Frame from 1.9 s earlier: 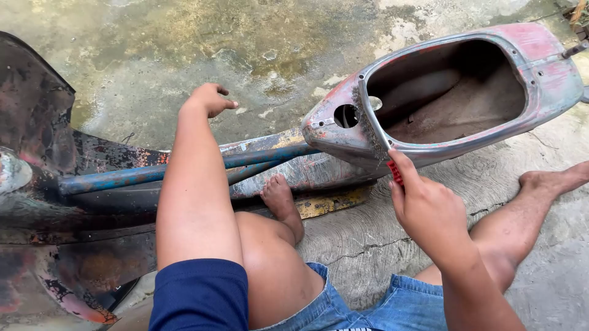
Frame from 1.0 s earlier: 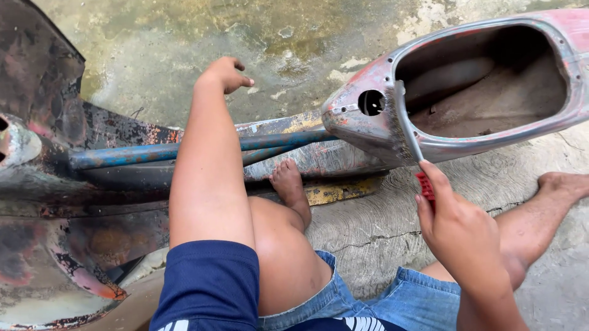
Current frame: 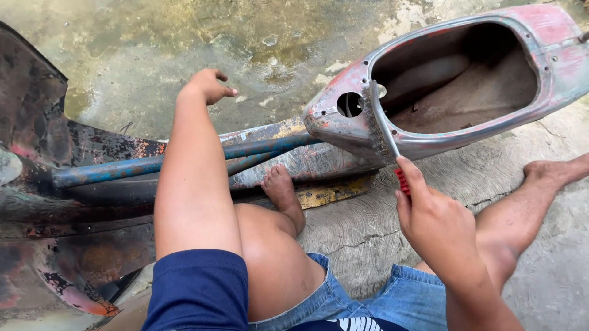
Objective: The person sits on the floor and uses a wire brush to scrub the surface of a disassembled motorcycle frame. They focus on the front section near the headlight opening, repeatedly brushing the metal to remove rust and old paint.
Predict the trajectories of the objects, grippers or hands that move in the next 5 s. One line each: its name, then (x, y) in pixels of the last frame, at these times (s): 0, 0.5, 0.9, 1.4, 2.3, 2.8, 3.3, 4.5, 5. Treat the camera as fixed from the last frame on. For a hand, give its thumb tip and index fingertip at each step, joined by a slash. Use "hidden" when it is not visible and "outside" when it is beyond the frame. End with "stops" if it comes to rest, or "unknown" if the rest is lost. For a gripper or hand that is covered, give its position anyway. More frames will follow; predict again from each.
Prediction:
wire brush with red handle: (392, 146) (389, 144) (389, 143) (390, 145) (383, 130) (382, 125) (379, 122) (390, 138) (384, 127)
right hand: (400, 193)/(403, 158) (398, 193)/(397, 158) (401, 194)/(398, 157) (401, 195)/(398, 160) (395, 180)/(391, 145) (393, 175)/(390, 141) (389, 173)/(389, 135) (400, 186)/(396, 150) (390, 172)/(391, 139)

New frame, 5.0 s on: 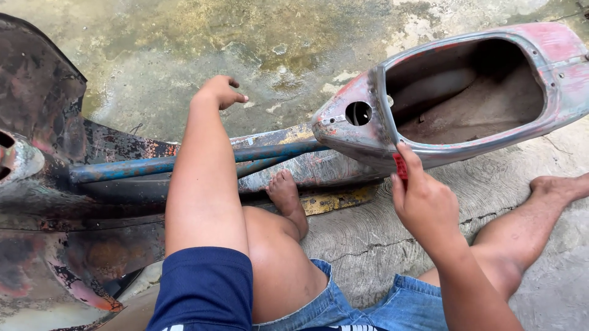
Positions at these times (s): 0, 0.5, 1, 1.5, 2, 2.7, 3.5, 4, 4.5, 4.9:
wire brush with red handle: (393, 133) (398, 143) (399, 144) (395, 131) (398, 141) (403, 148) (404, 156) (405, 156) (404, 156) (399, 145)
right hand: (398, 177)/(400, 145) (401, 186)/(405, 156) (401, 186)/(406, 157) (396, 171)/(401, 141) (404, 186)/(408, 153) (412, 193)/(413, 160) (417, 206)/(417, 168) (416, 205)/(418, 169) (415, 206)/(417, 168) (409, 191)/(411, 155)

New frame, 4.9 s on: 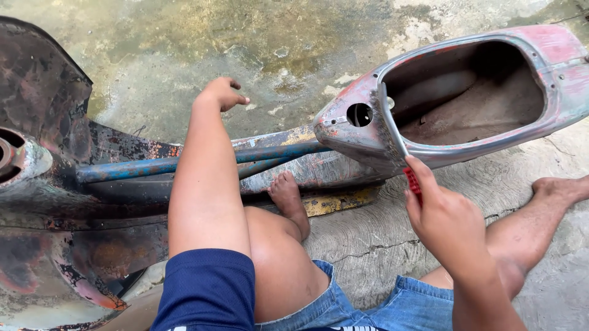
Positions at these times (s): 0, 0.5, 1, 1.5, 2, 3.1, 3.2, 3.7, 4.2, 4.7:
wire brush with red handle: (400, 147) (400, 149) (406, 157) (402, 152) (405, 161) (405, 157) (397, 144) stops
right hand: (410, 193)/(412, 157) (410, 194)/(412, 160) (417, 204)/(419, 169) (410, 197)/(414, 164) (415, 208)/(413, 174) (413, 202)/(417, 169) (407, 189)/(410, 156) (410, 190)/(411, 155) (406, 189)/(408, 153) (409, 186)/(410, 149)

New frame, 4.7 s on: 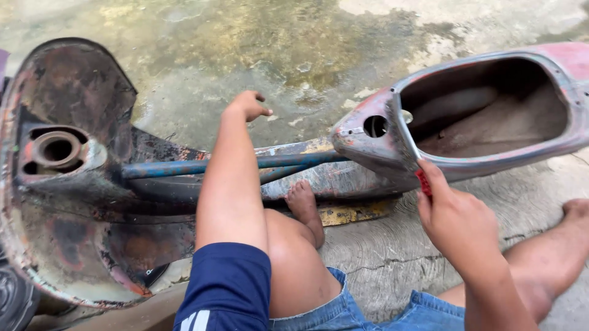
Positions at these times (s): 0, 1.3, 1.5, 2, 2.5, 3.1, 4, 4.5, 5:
wire brush with red handle: (413, 151) (413, 169) (405, 139) (409, 144) (407, 145) (401, 125) (423, 176) (423, 176) (429, 190)
left hand: (272, 112)/(264, 101) (269, 114)/(262, 104) (268, 112)/(260, 103) (272, 114)/(265, 104) (270, 113)/(263, 104) (269, 114)/(261, 103) (275, 110)/(266, 99) (278, 95)/(268, 85) (269, 105)/(259, 96)
right hand: (424, 196)/(426, 160) (418, 215)/(420, 181) (411, 184)/(413, 151) (419, 189)/(418, 157) (418, 191)/(416, 157) (408, 169)/(408, 136) (437, 223)/(439, 184) (436, 221)/(441, 190) (440, 237)/(446, 205)

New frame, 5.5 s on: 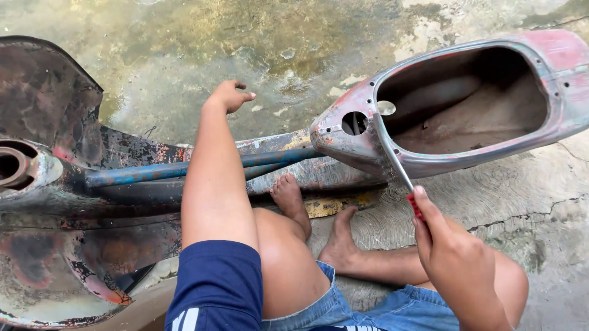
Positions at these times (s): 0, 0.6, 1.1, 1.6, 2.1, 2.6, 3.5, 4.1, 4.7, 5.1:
wire brush with red handle: (403, 175) (404, 172) (400, 171) (388, 152) (400, 180) (404, 180) (403, 178) (400, 163) (396, 146) (402, 161)
left hand: (255, 95)/(244, 88) (256, 92)/(246, 87) (259, 116)/(245, 119) (259, 100)/(250, 92) (258, 99)/(250, 92) (263, 99)/(255, 91) (263, 95)/(256, 85) stops
right hand: (417, 221)/(418, 190) (423, 215)/(423, 186) (417, 212)/(415, 183) (396, 195)/(402, 165) (410, 227)/(416, 198) (415, 229)/(421, 198) (416, 227)/(420, 206) (414, 208)/(414, 188) (406, 191)/(410, 168) (409, 209)/(417, 190)

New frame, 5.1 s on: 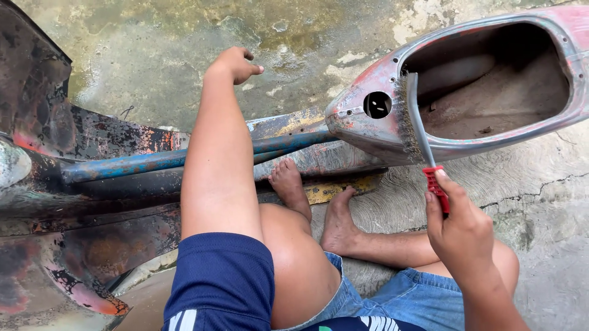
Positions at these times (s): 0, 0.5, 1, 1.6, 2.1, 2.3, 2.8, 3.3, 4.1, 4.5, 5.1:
wire brush with red handle: (424, 145) (423, 153) (421, 150) (420, 160) (423, 158) (417, 143) (417, 142) (418, 143) (417, 139) (418, 142) (424, 158)
right hand: (430, 196)/(441, 176) (431, 202)/(440, 180) (433, 200)/(441, 178) (428, 211)/(435, 189) (433, 210)/(439, 186) (425, 192)/(432, 166) (424, 190)/(431, 168) (426, 193)/(433, 170) (425, 187)/(432, 164) (426, 192)/(434, 170) (437, 211)/(444, 186)

